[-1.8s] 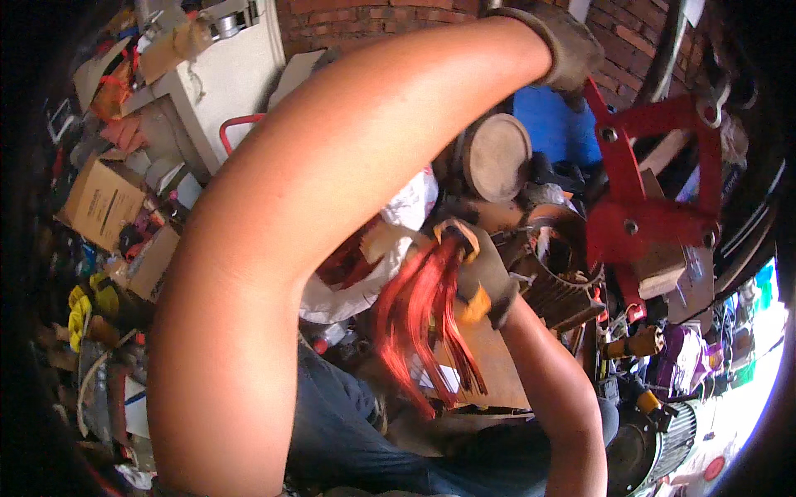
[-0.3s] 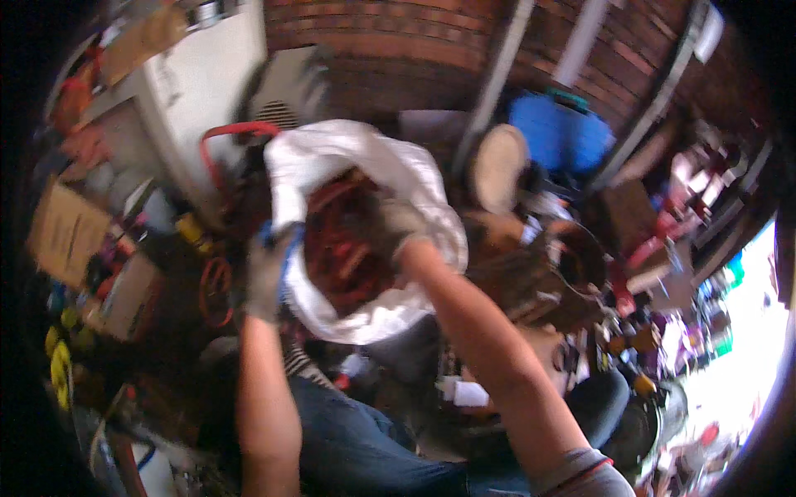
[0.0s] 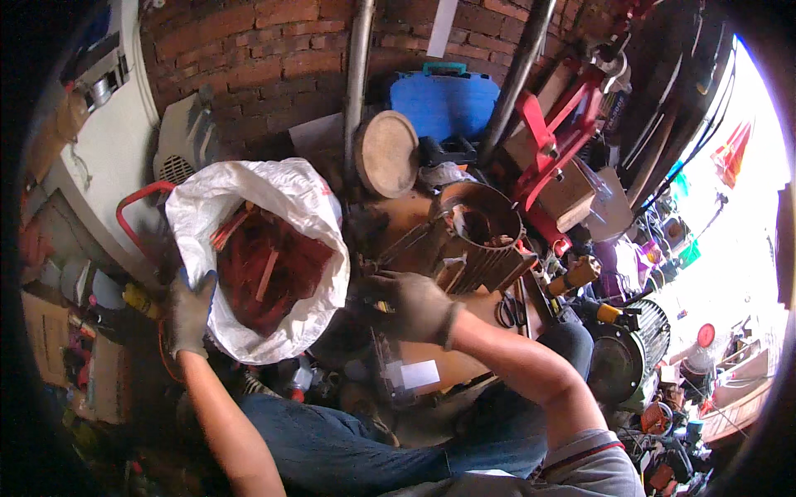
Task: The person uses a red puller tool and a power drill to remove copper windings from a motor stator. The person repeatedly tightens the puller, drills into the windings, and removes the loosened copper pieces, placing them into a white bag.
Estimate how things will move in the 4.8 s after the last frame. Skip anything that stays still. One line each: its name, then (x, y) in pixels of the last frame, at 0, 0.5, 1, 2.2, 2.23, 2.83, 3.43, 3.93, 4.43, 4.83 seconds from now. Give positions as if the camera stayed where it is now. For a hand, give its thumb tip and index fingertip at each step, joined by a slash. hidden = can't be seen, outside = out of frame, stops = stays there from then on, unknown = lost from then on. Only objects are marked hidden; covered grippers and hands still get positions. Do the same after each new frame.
red metal puller tool: (556, 143) (556, 143) (556, 143) (556, 143) (556, 143) (556, 143) (556, 143) (596, 162) (549, 113) (517, 98)
white woven bag: (259, 258) (272, 256) (289, 177) (257, 217) (255, 217) (272, 212) stops
left hand: (216, 273)/(197, 261) (235, 324)/(235, 320) (233, 142)/(231, 140) (293, 267)/(273, 241) (293, 269)/(274, 242) (351, 290)/(331, 237) (545, 142)/(518, 105) (586, 185)/(581, 149) (535, 129)/(523, 107) (498, 111)/(488, 91)
right hand: (365, 310)/(361, 291) (308, 311)/(317, 299) (346, 144)/(341, 157) (354, 309)/(352, 297) (373, 315)/(371, 305) (518, 272)/(508, 256) (482, 239)/(480, 210) (499, 223)/(499, 209) (478, 227)/(475, 212) (465, 225)/(461, 222)

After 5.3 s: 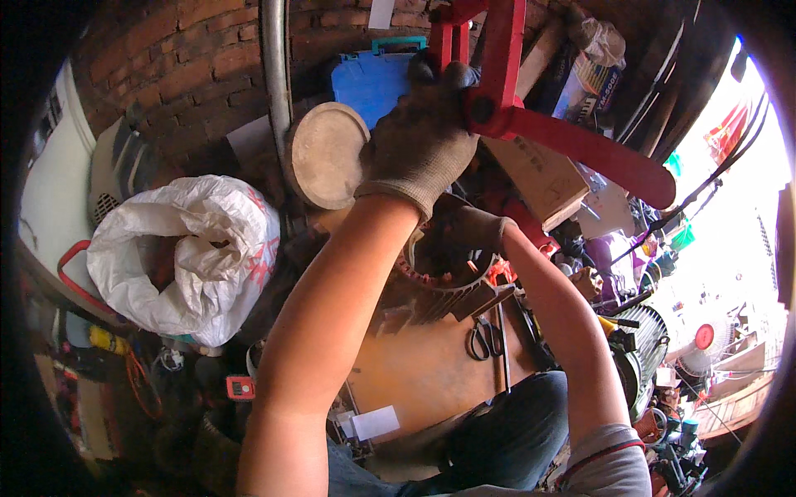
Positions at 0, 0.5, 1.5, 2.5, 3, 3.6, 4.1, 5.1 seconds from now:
red metal puller tool: (498, 89) (525, 92) (514, 96) (545, 142) (612, 184) (586, 172) (595, 178) (615, 254)
left hand: (466, 113)/(455, 78) (466, 105)/(455, 85) (484, 107)/(466, 83) (504, 173)/(498, 126) (334, 282)/(324, 252) (334, 270)/(335, 269) (343, 272)/(337, 254) (597, 39)/(564, 7)
right hand: (432, 238)/(424, 238) (402, 247)/(400, 251) (142, 270)/(145, 234) (490, 216)/(535, 144) (611, 190)/(627, 179) (605, 188)/(611, 183) (600, 192)/(604, 177) (572, 274)/(600, 265)

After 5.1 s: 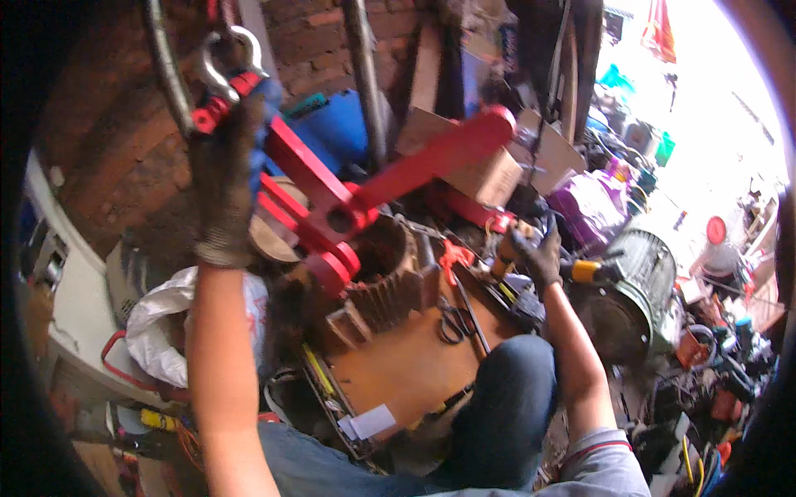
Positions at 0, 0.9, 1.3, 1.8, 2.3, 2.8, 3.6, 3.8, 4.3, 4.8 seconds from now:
red metal puller tool: (326, 199) (330, 213) (394, 184) (531, 71) (498, 81) (522, 108) (218, 386) (210, 381) (240, 364) (260, 370)
red hoist hook with pulley block: (221, 19) (221, 19) (221, 19) (221, 19) outside outside hidden hidden hidden hidden
left hand: (263, 95)/(271, 75) (277, 88)/(282, 92) (332, 1)/(359, 3) outside outside (225, 100)/(246, 84) (195, 368)/(185, 346) (188, 368)/(182, 356) (233, 368)/(221, 365) (256, 378)/(244, 370)
right hand: (520, 232)/(551, 212) (460, 308)/(454, 195) (478, 128)/(454, 83) outside outside (600, 31)/outside (237, 347)/(235, 334) (224, 352)/(221, 335) (388, 364)/(380, 355) (422, 390)/(404, 375)

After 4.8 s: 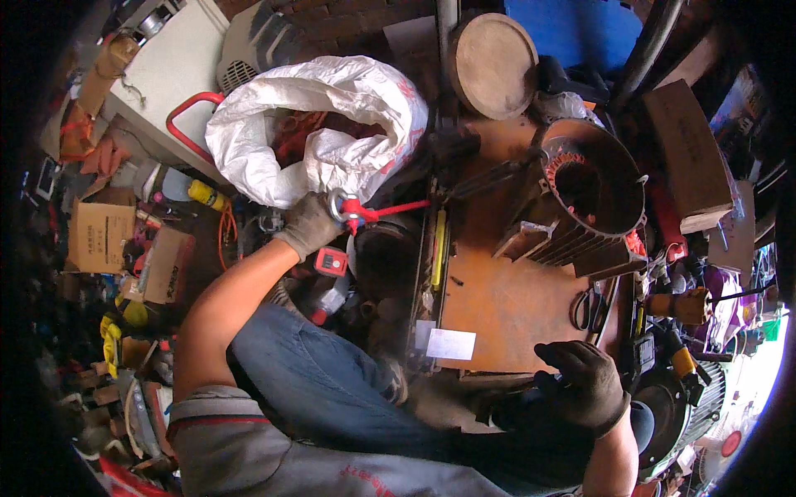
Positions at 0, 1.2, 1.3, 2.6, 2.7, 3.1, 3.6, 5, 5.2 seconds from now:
red metal puller tool: (363, 212) (351, 248) (349, 250) (430, 246) (443, 245) stops
metal turnbuckle hook: (488, 178) (488, 178) (488, 178) (488, 178) (500, 168) (494, 164) (496, 159) (493, 161) (503, 160)
left hand: (350, 217)/(340, 200) (375, 248)/(360, 242) (371, 243)/(354, 237) (463, 193)/(467, 160) (471, 188)/(474, 155) (474, 174)/(476, 157) (484, 177)/(483, 152) (475, 173)/(484, 146) (482, 173)/(477, 161)
right hand: (544, 379)/(542, 351) (520, 387)/(524, 363) (518, 387)/(523, 365) (625, 319)/(629, 317) (620, 325)/(624, 323) (638, 298)/(638, 293) (642, 295)/(643, 292) (641, 296)/(640, 293) (643, 302)/(640, 299)

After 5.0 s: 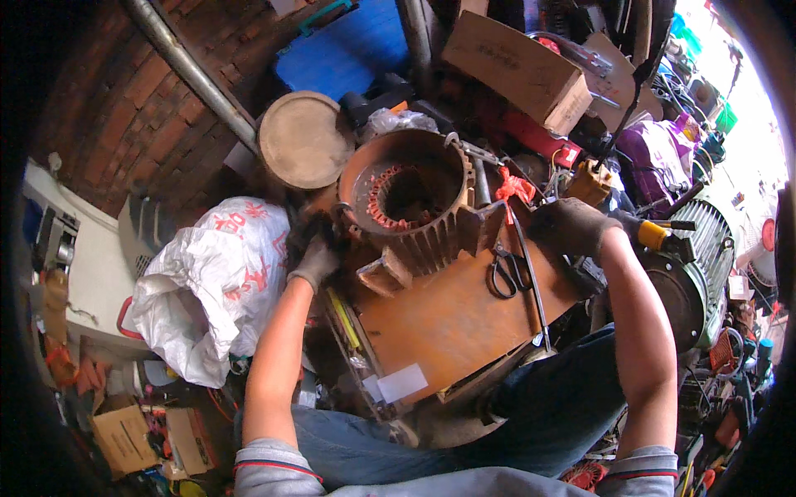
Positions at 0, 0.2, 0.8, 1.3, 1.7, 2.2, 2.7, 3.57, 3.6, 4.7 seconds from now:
finned motor stator housing: (407, 203) (407, 203) (407, 203) (407, 203) (407, 203) (407, 203) (407, 203) (407, 203) (407, 203) (416, 189)
left hand: (342, 236)/(335, 210) (342, 235)/(337, 227) (346, 240)/(345, 229) (353, 231)/(350, 226) (336, 237)/(341, 223) (328, 239)/(331, 232) (333, 241)/(337, 232) (344, 345)/(352, 334) (344, 331)/(348, 316) (403, 249)/(397, 220)
right hand: (535, 233)/(539, 229) (545, 234)/(544, 232) (551, 236)/(548, 234) (552, 242)/(551, 238) (554, 244)/(548, 240) (538, 236)/(533, 227) (511, 233)/(510, 212) (499, 225)/(498, 213) (498, 210)/(498, 202) (464, 139)/(463, 128)

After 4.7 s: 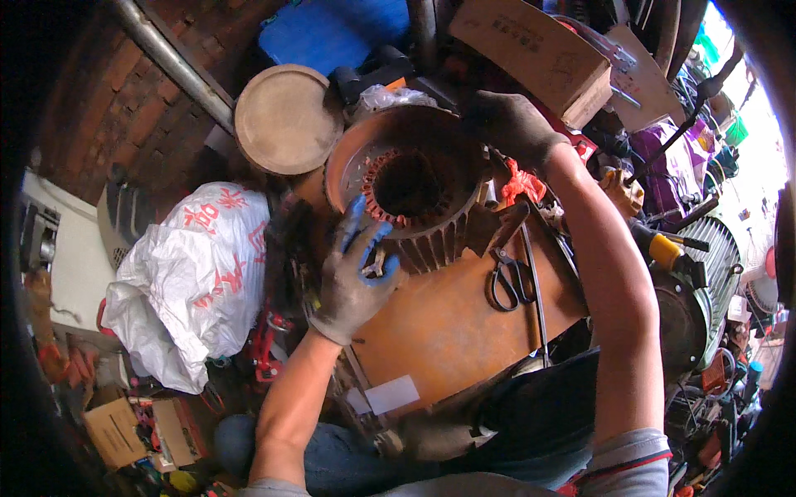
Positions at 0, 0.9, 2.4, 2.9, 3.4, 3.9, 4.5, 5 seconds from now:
finned motor stator housing: (408, 189) (413, 177) (399, 207) (402, 208) (401, 202) (406, 200) (413, 240) (408, 312)
metal turnbuckle hook: (495, 152) (523, 165) hidden hidden hidden hidden hidden hidden
left hand: (390, 260)/(383, 226) (383, 238)/(376, 202) (337, 194)/(332, 170) (343, 195)/(339, 172) (338, 186)/(333, 162) (396, 145)/(384, 117) (397, 161)/(407, 136) (377, 268)/(389, 232)
right hand: (468, 129)/(468, 116) (547, 199)/(548, 194) (457, 197)/(465, 183) (453, 208)/(459, 213) (448, 204)/(475, 176) (388, 264)/(387, 244) (379, 328)/(376, 304) (403, 406)/(405, 384)

